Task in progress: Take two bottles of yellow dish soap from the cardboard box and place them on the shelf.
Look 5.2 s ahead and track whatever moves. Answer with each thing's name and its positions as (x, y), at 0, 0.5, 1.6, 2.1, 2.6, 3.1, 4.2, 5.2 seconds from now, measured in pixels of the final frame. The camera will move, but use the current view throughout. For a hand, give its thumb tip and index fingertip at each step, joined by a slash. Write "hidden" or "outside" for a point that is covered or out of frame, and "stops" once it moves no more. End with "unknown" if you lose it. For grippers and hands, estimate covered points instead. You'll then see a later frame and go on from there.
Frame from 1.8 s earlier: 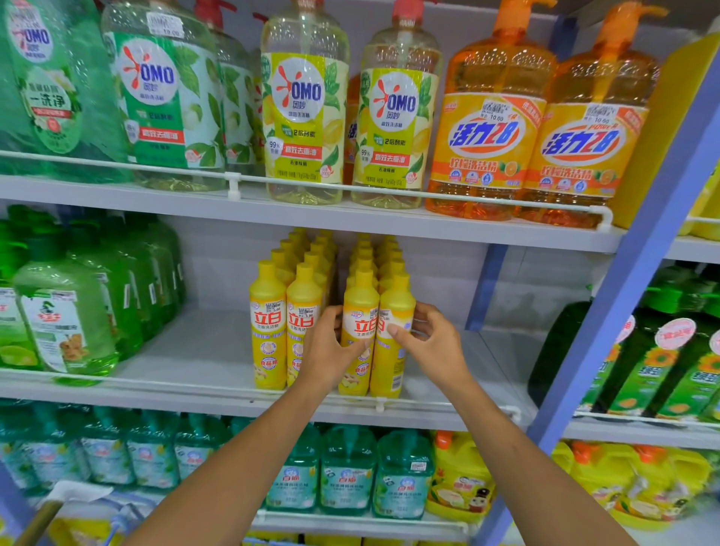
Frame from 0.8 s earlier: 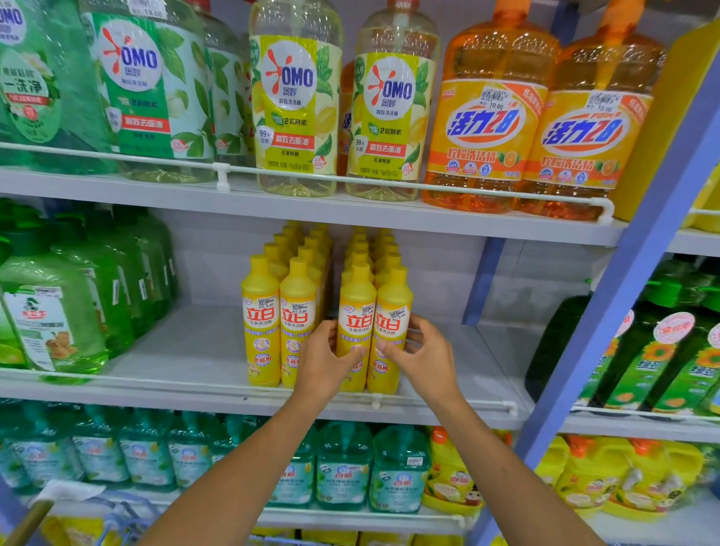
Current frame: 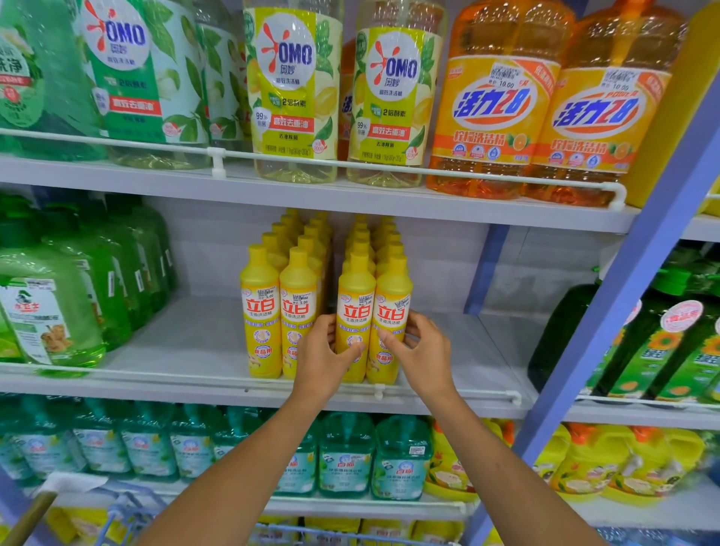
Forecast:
yellow dish soap bottle: hidden hidden outside outside outside outside outside (355, 544)
left hand: (366, 345)/(344, 320) (366, 349)/(343, 325) outside/(221, 515) outside outside outside outside (328, 476)/(327, 468)
right hand: (379, 333)/(397, 311) (377, 331)/(391, 316) outside/(288, 502) outside outside outside outside (338, 509)/(361, 470)

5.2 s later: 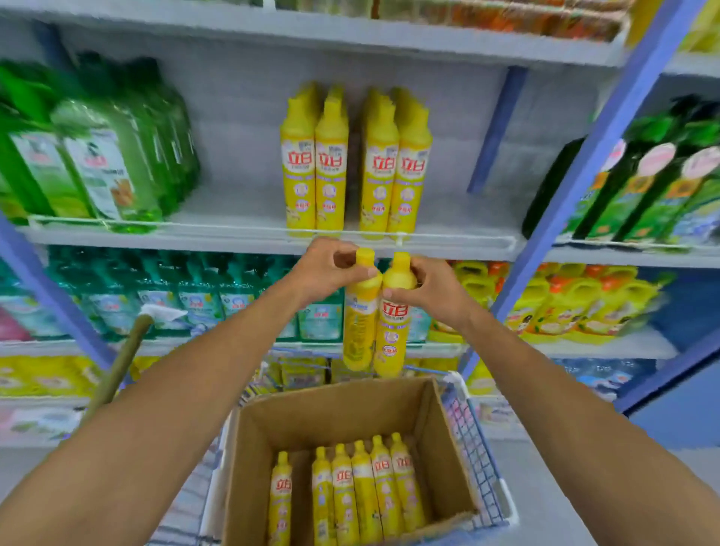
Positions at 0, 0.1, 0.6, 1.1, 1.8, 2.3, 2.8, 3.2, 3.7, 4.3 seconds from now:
yellow dish soap bottle: (361, 312) (380, 278) (471, 177) (477, 162) (465, 172) (467, 174) (467, 176) (465, 175) stops
yellow dish soap bottle: (394, 316) (415, 285) (497, 188) (502, 167) (490, 178) (492, 178) (492, 178) (493, 177) (492, 177) (486, 178)
left hand: (374, 270)/(372, 268) (393, 235)/(390, 230) (493, 115)/(465, 129) (486, 114)/(471, 123) (471, 193)/(454, 174) (472, 200)/(458, 179) (475, 203)/(453, 187) (477, 204)/(446, 191) (475, 206)/(444, 194) (467, 206)/(443, 192)
right hand: (383, 290)/(394, 276) (401, 259)/(407, 240) (490, 150)/(498, 146) (492, 142)/(496, 132) (480, 190)/(486, 174) (482, 194)/(488, 177) (482, 194)/(488, 176) (483, 195)/(489, 177) (482, 196)/(489, 177) (476, 213)/(479, 197)

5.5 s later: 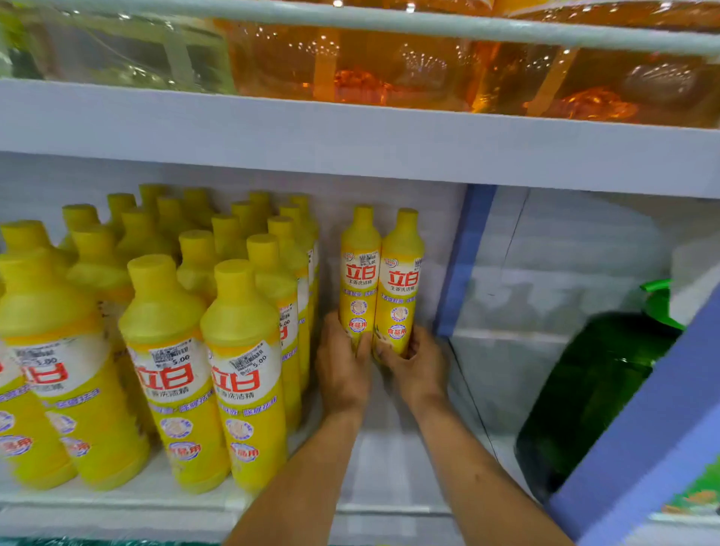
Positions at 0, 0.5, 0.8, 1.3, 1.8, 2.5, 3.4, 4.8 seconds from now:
yellow dish soap bottle: (360, 279) (357, 274) (357, 272) (357, 272) (357, 271) (353, 255) stops
yellow dish soap bottle: (398, 284) (394, 277) (394, 275) (394, 274) (395, 275) (394, 258) stops
left hand: (369, 331)/(344, 318) (364, 327)/(345, 314) (365, 323)/(345, 306) (366, 322)/(346, 306) (367, 323)/(345, 305) (394, 345)/(367, 332) outside outside
right hand: (371, 342)/(390, 331) (365, 334)/(386, 318) (369, 334)/(388, 318) (369, 333)/(390, 316) (371, 330)/(392, 314) (389, 346)/(404, 336) outside outside

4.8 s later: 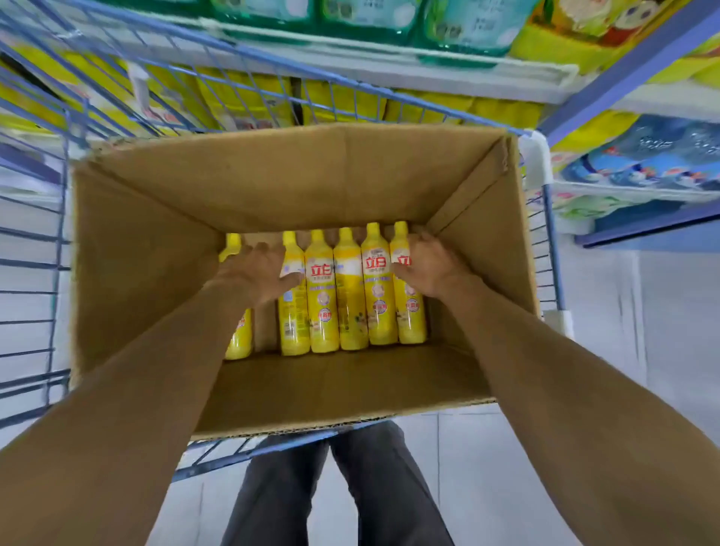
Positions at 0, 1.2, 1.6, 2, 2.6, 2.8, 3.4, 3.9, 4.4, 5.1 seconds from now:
yellow dish soap bottle: (294, 295) (296, 247) hidden hidden hidden hidden hidden hidden hidden hidden
yellow dish soap bottle: (407, 284) (398, 233) hidden hidden hidden hidden hidden hidden hidden hidden
left hand: (302, 275)/(278, 255) (323, 245)/(294, 206) outside unknown
right hand: (383, 263)/(405, 245) (387, 226)/(415, 189) unknown

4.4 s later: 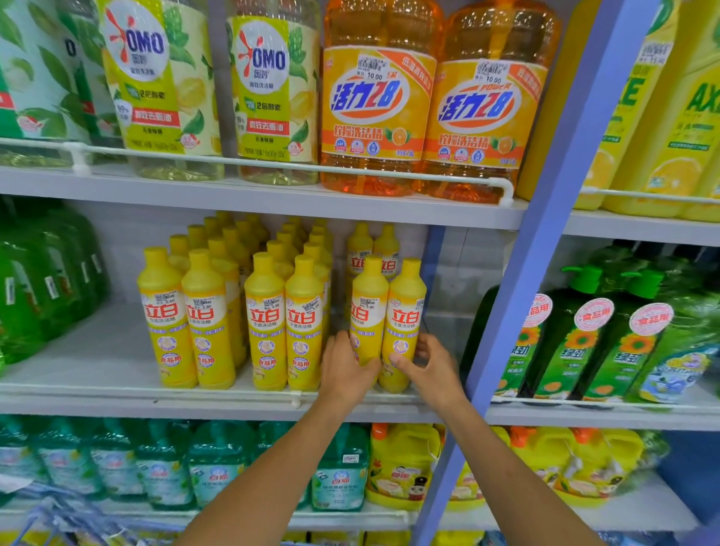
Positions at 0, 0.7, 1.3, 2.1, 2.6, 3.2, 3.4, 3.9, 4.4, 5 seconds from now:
yellow dish soap bottle: (368, 316) (364, 310) (359, 293) (357, 282) (358, 280) (358, 279) (358, 279) (358, 280) (354, 286) (354, 286)
yellow dish soap bottle: (402, 324) (397, 319) (388, 295) (385, 285) (386, 283) (385, 281) (385, 281) (385, 281) (380, 287) (380, 287)
left hand: (381, 361)/(359, 342) (378, 350)/(348, 338) (371, 332)/(347, 324) (365, 320)/(346, 310) (367, 318)/(347, 308) (366, 316)/(346, 308) (366, 316)/(346, 308) (364, 320)/(351, 314) (375, 385)/(364, 352) outside/(99, 469)
right hand: (390, 355)/(407, 336) (381, 355)/(398, 339) (373, 330)/(386, 323) (373, 321)/(385, 310) (373, 317)/(385, 308) (372, 313)/(386, 309) (372, 313)/(386, 309) (377, 320)/(391, 312) (387, 377)/(404, 341) outside/(186, 453)

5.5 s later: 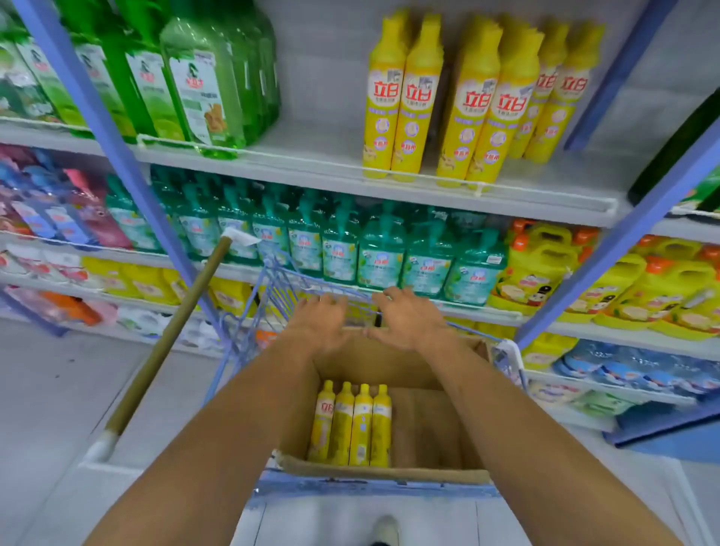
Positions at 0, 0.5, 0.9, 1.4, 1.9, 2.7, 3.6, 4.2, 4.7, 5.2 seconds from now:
yellow dish soap bottle: (341, 424) (341, 424) (341, 424) (341, 424) (345, 412) (361, 347) (552, 95) (650, 73) (627, 85) (597, 99)
yellow dish soap bottle: (381, 427) (381, 427) (381, 427) (381, 427) (377, 416) (386, 347) (575, 124) (673, 85) (640, 102) (613, 115)
left hand: (356, 332)/(339, 301) (352, 378)/(340, 361) (351, 396)/(342, 381) (356, 398)/(346, 388) (359, 404)/(350, 389) (371, 358)/(373, 331) (555, 95)/(539, 70) (627, 80)/(596, 64) (599, 112)/(565, 104) (559, 159)/(542, 136)
right hand: (364, 330)/(377, 297) (379, 377)/(394, 368) (378, 401)/(391, 389) (376, 404)/(387, 399) (370, 405)/(381, 400) (389, 352)/(395, 332) (568, 105)/(571, 78) (635, 74)/(649, 48) (593, 123)/(606, 96) (566, 160)/(580, 145)

